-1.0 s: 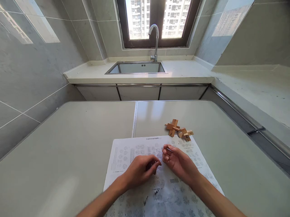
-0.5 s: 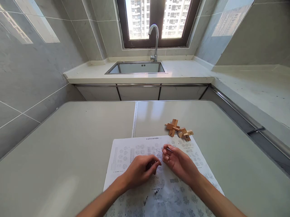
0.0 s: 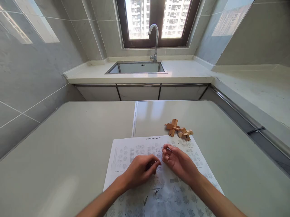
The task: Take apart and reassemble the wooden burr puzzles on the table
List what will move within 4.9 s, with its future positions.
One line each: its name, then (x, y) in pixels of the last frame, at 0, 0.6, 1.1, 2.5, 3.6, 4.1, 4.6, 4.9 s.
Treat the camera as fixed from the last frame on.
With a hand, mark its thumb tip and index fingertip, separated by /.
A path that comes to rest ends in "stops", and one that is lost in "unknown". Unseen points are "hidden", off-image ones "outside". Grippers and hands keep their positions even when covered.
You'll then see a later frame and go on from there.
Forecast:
light wooden burr puzzle: (185, 134) (185, 134) (185, 134) (186, 134) (170, 146) (155, 160) (149, 155) (151, 159)
left hand: (158, 164)/(160, 168) (159, 164)/(160, 168) (159, 164)/(160, 168) (159, 165)/(160, 168) (159, 165)/(161, 163) (163, 179)/(159, 152) (160, 168)/(153, 149) (162, 177)/(157, 150)
right hand: (169, 147)/(166, 147) (169, 147)/(165, 147) (169, 147)/(166, 147) (188, 134)/(186, 136) (165, 152)/(161, 153) (159, 165)/(161, 169) (162, 160)/(159, 153) (160, 161)/(159, 166)

